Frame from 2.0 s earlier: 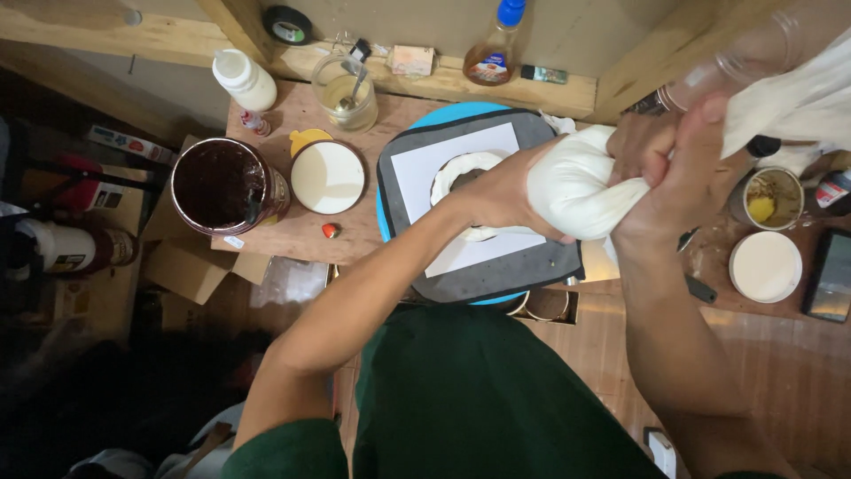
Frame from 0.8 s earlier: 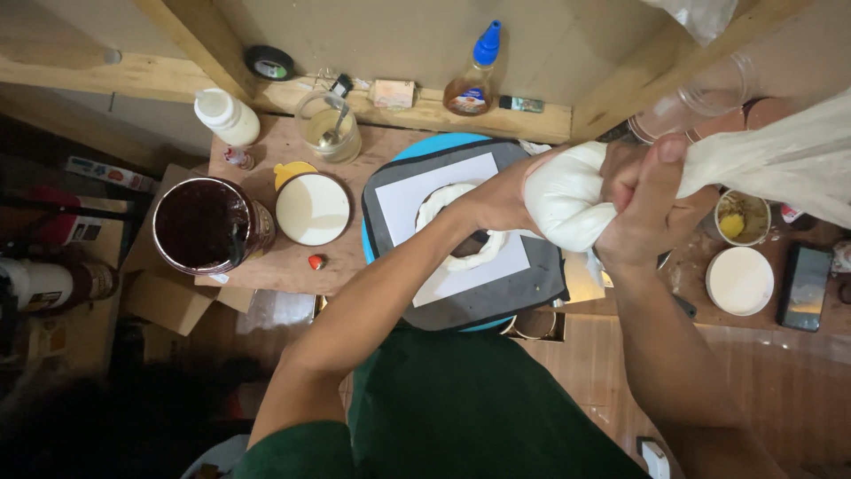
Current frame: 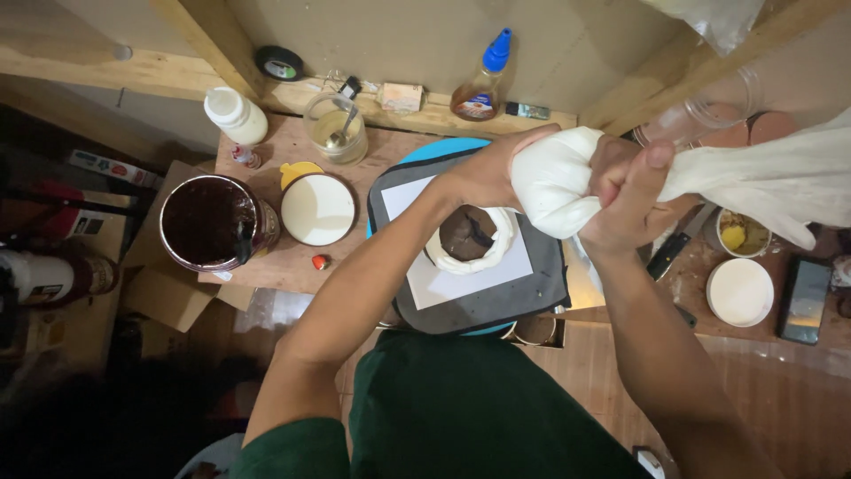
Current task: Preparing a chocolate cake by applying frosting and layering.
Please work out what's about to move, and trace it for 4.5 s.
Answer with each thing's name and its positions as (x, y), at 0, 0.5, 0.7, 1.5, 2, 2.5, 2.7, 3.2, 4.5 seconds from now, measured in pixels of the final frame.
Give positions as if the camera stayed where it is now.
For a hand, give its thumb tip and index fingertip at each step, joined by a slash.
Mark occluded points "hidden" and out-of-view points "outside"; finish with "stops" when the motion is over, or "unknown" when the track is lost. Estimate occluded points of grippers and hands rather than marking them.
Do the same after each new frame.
white piping bag of frosting: (562, 181) (602, 177) (724, 209) outside outside outside (823, 352) (772, 317) hidden
white Goldenfil strawberry lid: (739, 293) (739, 293) (739, 293) (739, 293) (781, 329) (768, 261) (751, 260) (726, 259) (529, 416)
left hand: (543, 217)/(571, 152) (567, 224)/(587, 145) (683, 263)/(695, 176) (743, 403)/(731, 383) (749, 341)/(746, 338) (745, 270)/(745, 271) (725, 269)/(725, 267) (690, 273)/(688, 268) outside/(474, 429)
right hand: (659, 154)/(621, 199) (741, 146)/(695, 150) (806, 261)/(793, 174) outside outside outside outside (806, 291)/(830, 291) (561, 428)/(547, 399)

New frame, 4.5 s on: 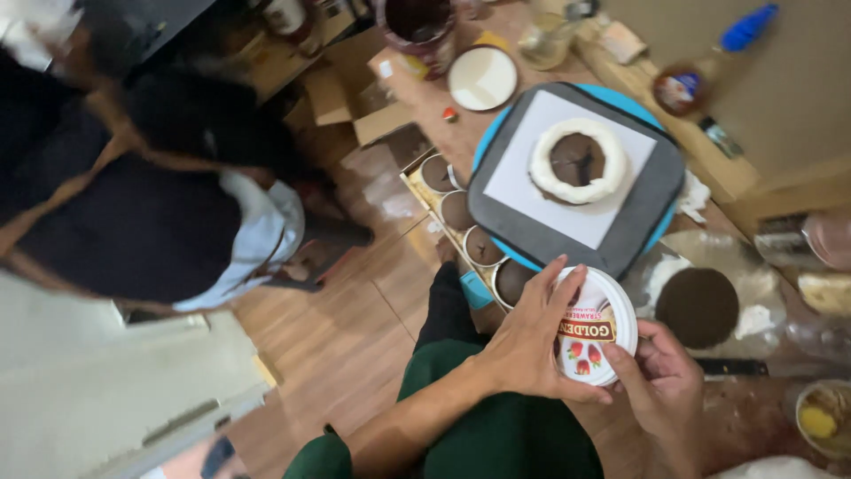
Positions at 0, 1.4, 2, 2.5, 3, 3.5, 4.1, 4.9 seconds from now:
white Goldenfil strawberry lid: (586, 326) outside outside hidden hidden hidden hidden hidden
clear plastic cup of syrup: (549, 37) (549, 37) (549, 37) (549, 37) (549, 37) (549, 37) outside (595, 96)
metal spoon: (558, 27) (558, 27) (558, 27) (558, 27) (558, 27) (558, 27) outside (591, 82)
left hand: (600, 406)/(572, 271) outside outside unknown
right hand: (612, 349)/(617, 324) (480, 150)/(473, 145) (485, 147)/(484, 141) (427, 47)/(428, 49) (425, 48)/(431, 46) (527, 164)/(532, 156) (602, 176)/(613, 163) (609, 49)/(626, 46)

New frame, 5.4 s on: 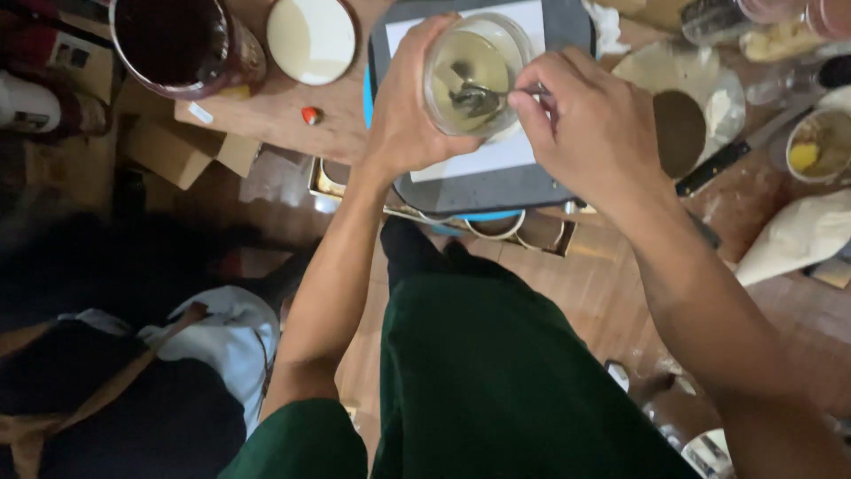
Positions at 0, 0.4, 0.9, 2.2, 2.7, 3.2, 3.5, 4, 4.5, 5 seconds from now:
clear plastic cup of syrup: (476, 77) (490, 84) (501, 64) outside outside (472, 55) (470, 55) (430, 27) (414, 26) (417, 27)
metal spoon: (489, 96) (502, 106) (551, 58) (562, 99) (545, 76) (497, 95) (483, 96) (543, 85) (553, 80) (564, 70)
left hand: (484, 135)/(449, 21) (495, 140)/(468, 28) (485, 112)/(482, 9) (447, 60)/outside (444, 70)/outside (465, 107)/outside (467, 112)/(440, 1) (449, 98)/outside (440, 89)/outside (441, 90)/outside
right hand: (512, 103)/(526, 97) (523, 106)/(537, 101) (555, 68)/(571, 82) (626, 114)/(606, 135) (586, 107)/(584, 114) (528, 93)/(524, 109) (531, 95)/(519, 123) (616, 96)/(596, 119) (605, 98)/(586, 120) (605, 104)/(601, 110)

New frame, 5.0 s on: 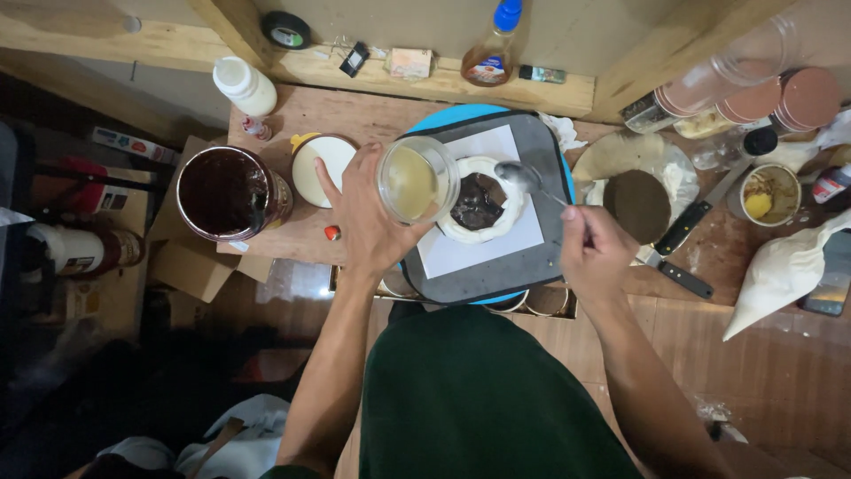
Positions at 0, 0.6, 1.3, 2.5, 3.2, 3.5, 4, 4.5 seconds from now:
clear plastic cup of syrup: (416, 180) (461, 201) (413, 181) (436, 205) (404, 199) (409, 193) (278, 91) (274, 94)
metal spoon: (532, 185) (469, 214) (539, 190) (466, 214) (522, 191) (433, 211) (291, 102) (279, 97)
left hand: (436, 212)/(381, 149) (469, 232)/(428, 160) (431, 213)/(377, 150) (450, 231)/(399, 165) (429, 227)/(375, 167) (433, 225)/(378, 158) (325, 112)/(248, 88) (324, 110)/(245, 95)
right hand: (570, 209)/(568, 212) (507, 210)/(501, 225) (586, 202)/(574, 217) (524, 210)/(518, 227) (580, 204)/(565, 218) (478, 225)/(473, 227) (521, 256)/(516, 244) (511, 263)/(513, 249)

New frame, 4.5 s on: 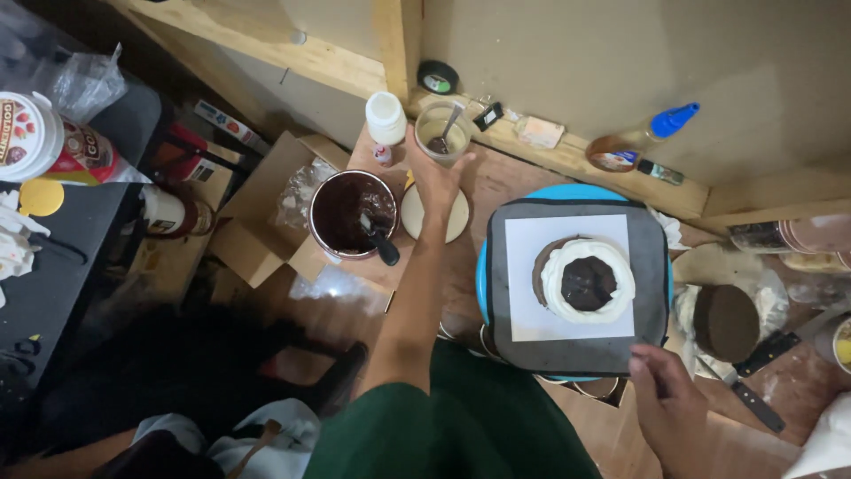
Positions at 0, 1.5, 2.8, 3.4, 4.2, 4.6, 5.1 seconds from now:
maroon and yellow tub of chocolate spread: (354, 214) (379, 229) (592, 289) (591, 283) (557, 277) (557, 290) (581, 267)
black-handled icing spatula: (379, 239) (410, 258) (677, 370) (756, 345) (747, 355) (761, 391) (754, 256)
left hand: (475, 155)/(410, 123) (332, 303)/(329, 289) (518, 253)/(558, 245) (520, 229)/(583, 235) (546, 246)/(597, 232) (539, 234)/(580, 237) (517, 224)/(564, 230)
right hand: (635, 362)/(639, 348) (430, 249)/(426, 241) (708, 429)/(724, 359) outside outside/(844, 399) outside/(848, 397) (848, 308)/(838, 265)

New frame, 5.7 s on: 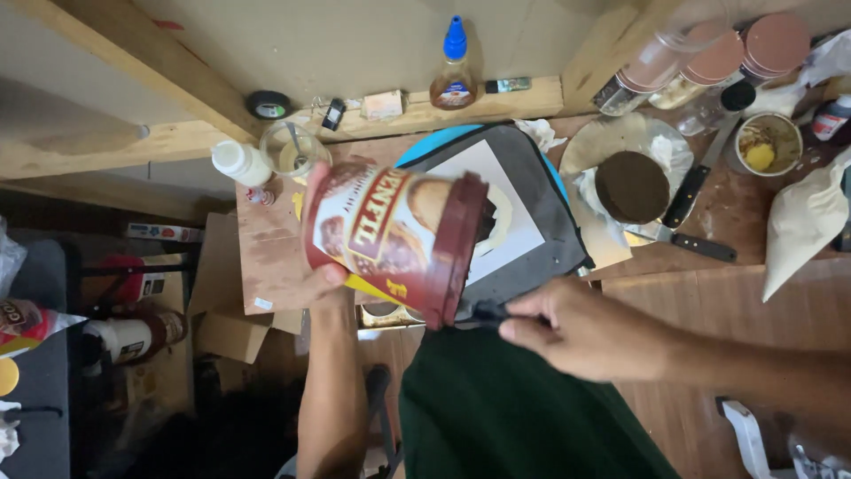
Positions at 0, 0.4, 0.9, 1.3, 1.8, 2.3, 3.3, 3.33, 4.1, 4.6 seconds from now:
maroon and yellow tub of chocolate spread: (396, 239) (407, 257) (406, 234) (406, 195) (378, 201) (383, 212) (391, 228) (395, 229) (429, 241) (406, 241)
black-handled icing spatula: (479, 314) (462, 331) (491, 264) (474, 212) (445, 200) (430, 138) (472, 181) (476, 186) (515, 245) (548, 254)
left hand: (333, 269)/(319, 166) (329, 287)/(329, 181) (333, 210)/(381, 189) (321, 227)/(381, 189) (299, 225)/(377, 194) (301, 230)/(362, 204) (305, 231)/(338, 178) (307, 232)/(338, 177) (366, 213)/(391, 191) (341, 222)/(371, 192)
right hand: (506, 332)/(512, 347) (516, 324)/(477, 385) (534, 317)/(535, 280) (580, 221)/(525, 171) (551, 181)/(474, 155) (545, 108)/(472, 90) (534, 201)/(498, 163) (538, 207)/(503, 170) (554, 265)/(528, 246) (602, 270)/(569, 255)

